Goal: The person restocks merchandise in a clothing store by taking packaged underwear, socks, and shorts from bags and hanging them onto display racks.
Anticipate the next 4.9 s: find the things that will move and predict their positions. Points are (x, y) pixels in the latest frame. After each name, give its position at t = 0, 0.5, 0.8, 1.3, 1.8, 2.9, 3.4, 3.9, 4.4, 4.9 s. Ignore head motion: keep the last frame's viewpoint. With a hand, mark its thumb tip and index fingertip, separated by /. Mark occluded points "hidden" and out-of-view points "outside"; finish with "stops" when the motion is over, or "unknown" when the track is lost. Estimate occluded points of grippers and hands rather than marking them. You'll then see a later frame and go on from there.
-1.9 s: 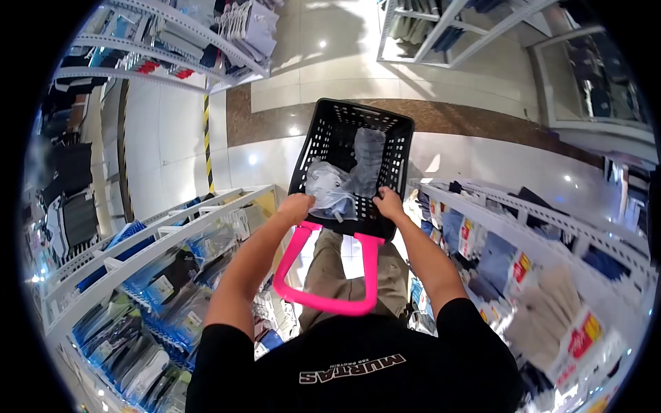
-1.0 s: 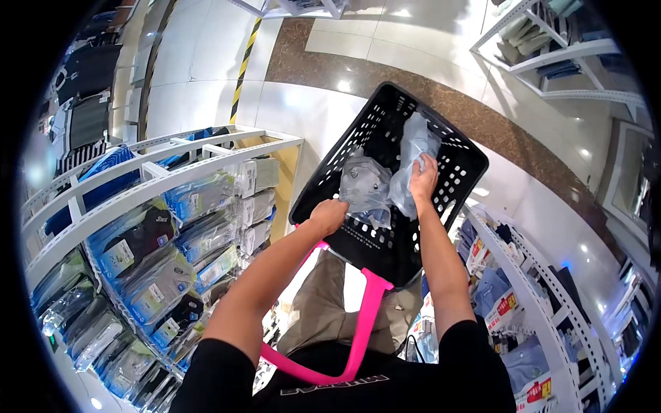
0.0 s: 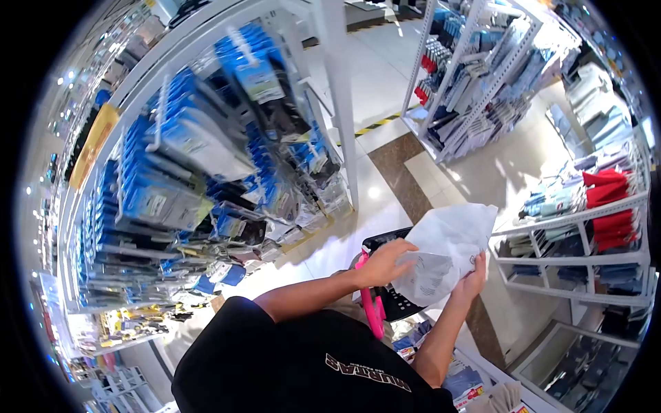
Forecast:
black shopping basket with pink handle: (398, 274) (398, 274) (388, 287) (365, 275) (370, 247) (328, 243) stops
translucent white plastic bag: (444, 251) (309, 304) (241, 311) (227, 293) (245, 279) (293, 240) (287, 251) (293, 253) (284, 260) (290, 258)
bunch of black sock packs with blue headers: (266, 91) (266, 91) (266, 91) (266, 91) (266, 91) (266, 91) (266, 91) (266, 91) (256, 93) (255, 108)
left hand: (413, 265)/(416, 249) (283, 255)/(290, 256) (232, 275)/(239, 273) (234, 270)/(237, 265) (251, 244)/(257, 238) (278, 249)/(277, 242) (276, 241)/(278, 239) (281, 242)/(287, 251) (275, 252)/(281, 261) (281, 250)/(286, 260)
right hand: (478, 257)/(481, 249) (398, 255)/(407, 241) (341, 295)/(359, 268) (354, 297)/(357, 275) (371, 304)/(370, 289) (339, 214)/(341, 204) (323, 236)/(325, 218) (271, 111)/(308, 72) (246, 100)/(274, 75) (245, 101)/(255, 79)

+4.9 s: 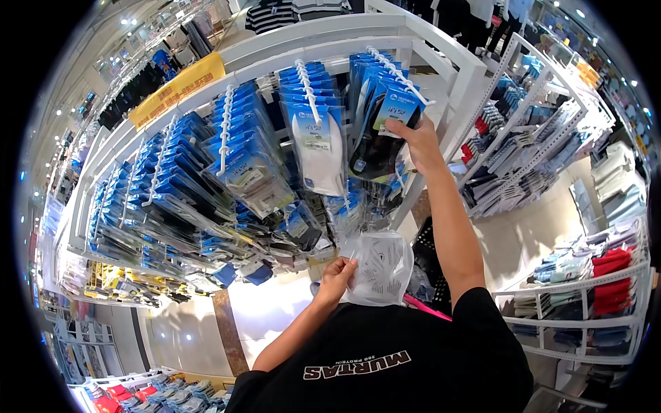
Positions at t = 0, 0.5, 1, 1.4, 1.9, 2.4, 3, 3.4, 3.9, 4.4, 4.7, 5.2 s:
translucent white plastic bag: (377, 267) (381, 265) (390, 264) (386, 262) (387, 262) (377, 259) (367, 256) (367, 261) (369, 259) (375, 260) (382, 260) (377, 266)
bunch of black sock packs with blue headers: (386, 130) (412, 149) (431, 173) (443, 166) (459, 175) (424, 223) (409, 245) (402, 257) (402, 256) (379, 262) (384, 264) (378, 272)
left hand: (354, 260)/(354, 270) (356, 257)/(356, 266) (370, 250)/(373, 254) (369, 250)/(372, 253) (368, 252)/(372, 255) (374, 244)/(377, 249) (391, 258)/(393, 261) (384, 248)/(387, 251) (394, 263)/(392, 266) (366, 253)/(368, 255) (376, 259)/(377, 264) (361, 261)/(364, 266)
right hand: (388, 122)/(394, 107) (418, 148)/(421, 123) (444, 164)/(434, 141) (451, 164)/(444, 130) (469, 187)/(460, 142) (415, 232)/(437, 214) (398, 256)/(417, 239) (395, 276)/(408, 255) (392, 265)/(398, 253) (377, 275)/(384, 256) (377, 263)/(386, 252) (379, 273)/(375, 253)

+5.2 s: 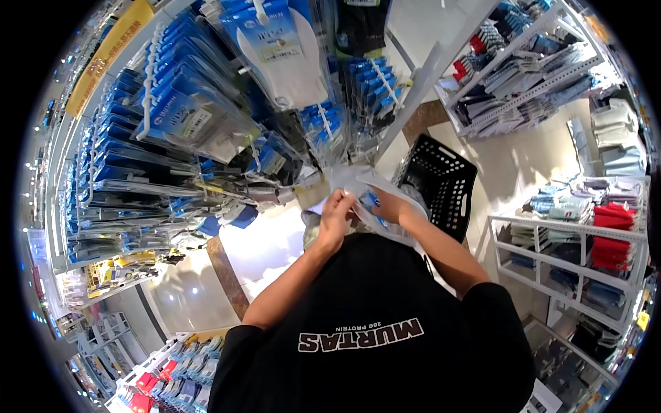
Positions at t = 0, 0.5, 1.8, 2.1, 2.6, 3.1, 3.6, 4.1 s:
translucent white plastic bag: (372, 200) (378, 197) (367, 207) (367, 207) (365, 206) (372, 203) (361, 198) (355, 191)
bunch of black sock packs with blue headers: (360, 21) (360, 21) (355, 3) (355, 0) (372, 26) (452, 68) (439, 162) (397, 182)
left hand: (352, 195)/(356, 201) (360, 198)/(361, 205) (348, 202)/(349, 213) (349, 201)/(351, 212) (347, 200)/(349, 211) (354, 198)/(355, 209) (355, 197)/(357, 205) (373, 191)/(379, 194)
right hand: (374, 204)/(367, 182) (378, 210)/(377, 194) outside outside (380, 2)/outside (459, 49)/(447, 17) (445, 158)/(453, 123) (388, 192)/(410, 177)

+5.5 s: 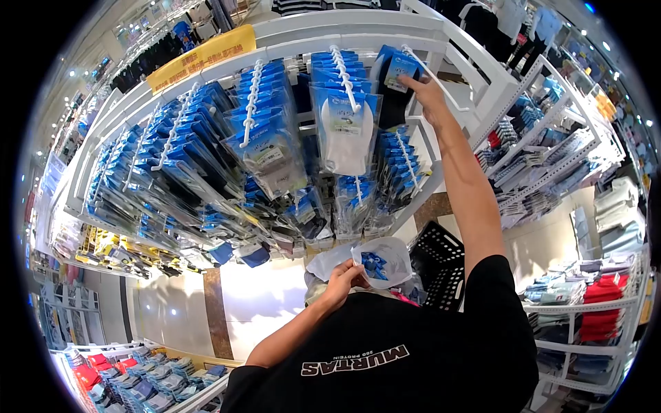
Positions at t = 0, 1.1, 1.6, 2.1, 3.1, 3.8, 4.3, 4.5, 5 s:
black shopping basket with pink handle: (436, 266) (436, 266) (436, 266) (436, 266) (436, 266) (464, 259) (466, 258) (471, 252) (480, 227)
translucent white plastic bag: (364, 262) (389, 240) (397, 236) (425, 247) (465, 255) (492, 242) (533, 219) stops
bunch of black sock packs with blue headers: (393, 85) (463, 191) (407, 239) (400, 257) (489, 250) (475, 255) (499, 236) (499, 236) hidden
left hand: (360, 267)/(365, 269) (367, 260)/(371, 263) (367, 257)/(369, 263) (375, 254)/(380, 258) (481, 221)/(482, 236) (434, 322)/(438, 313) (438, 318)/(439, 313) (449, 308)/(447, 303) (478, 268)/(474, 262)
right hand: (399, 78)/(404, 71) (479, 181)/(475, 154) (410, 241)/(416, 225) (388, 277)/(397, 255) (489, 260)/(494, 263) (457, 264)/(456, 267) (451, 282)/(450, 285) (468, 302)/(467, 299) (490, 261)/(493, 262)

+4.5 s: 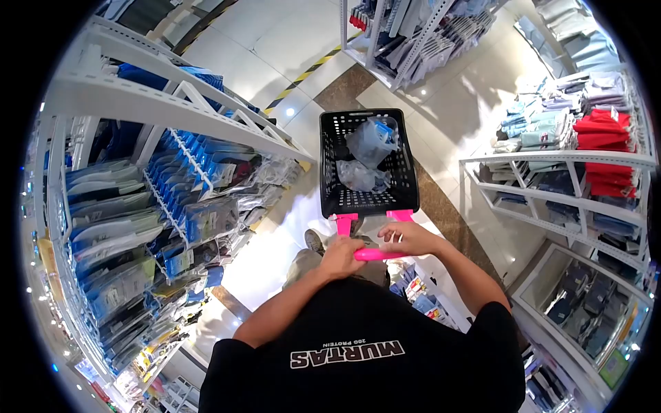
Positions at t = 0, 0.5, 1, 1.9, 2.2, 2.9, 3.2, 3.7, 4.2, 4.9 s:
black shopping basket with pink handle: (368, 163) (355, 133) (318, 77) (287, 21) (288, 10) (243, 5) (219, 14) (191, 26) (169, 39) (143, 83)
left hand: (365, 258)/(361, 253) (381, 190)/(371, 183) (358, 117)/(347, 116) (315, 40)/(307, 45) (309, 30)/(302, 35) (267, 6)/(261, 12) (246, 7)/(242, 12) (214, 16)/(210, 19) (185, 29)/(183, 33) (152, 56)/(153, 59)
right hand: (383, 247)/(384, 238) (394, 169)/(400, 168) (369, 104)/(375, 101) (329, 38)/(332, 34) (321, 27)/(323, 22) (276, 3)/(278, 1) (253, 4)/(256, 0) (217, 11)/(220, 8) (188, 24)/(189, 23) (155, 53)/(154, 52)

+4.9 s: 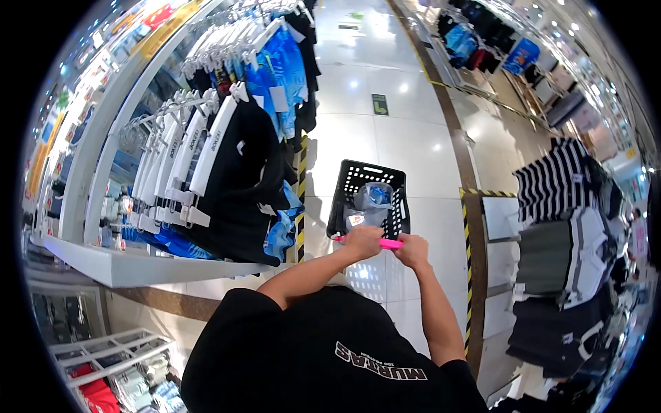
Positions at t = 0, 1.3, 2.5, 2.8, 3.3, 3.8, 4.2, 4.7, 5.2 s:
black shopping basket with pink handle: (370, 201) (360, 144) (346, 143) stops
black shorts on white clip hanger: (240, 181) (240, 181) (240, 181) (240, 181) (232, 176) (288, 143) (317, 173) (327, 189) (318, 185)
left hand: (382, 242)/(376, 239) (476, 76)/(471, 73) (355, 132)/(360, 122) (318, 205)/(319, 197) (282, 224)/(283, 220) (301, 232)/(301, 232) (290, 154)/(297, 155) (306, 170)/(311, 169) (292, 174)/(301, 174)
right hand: (392, 246)/(400, 245) (388, 153)/(395, 152) (317, 121)/(315, 108) (219, 146)/(220, 142) (212, 123)/(205, 135) (305, 83)/(282, 103) (304, 137)/(299, 160) (335, 149)/(324, 164) (317, 146)/(301, 163)

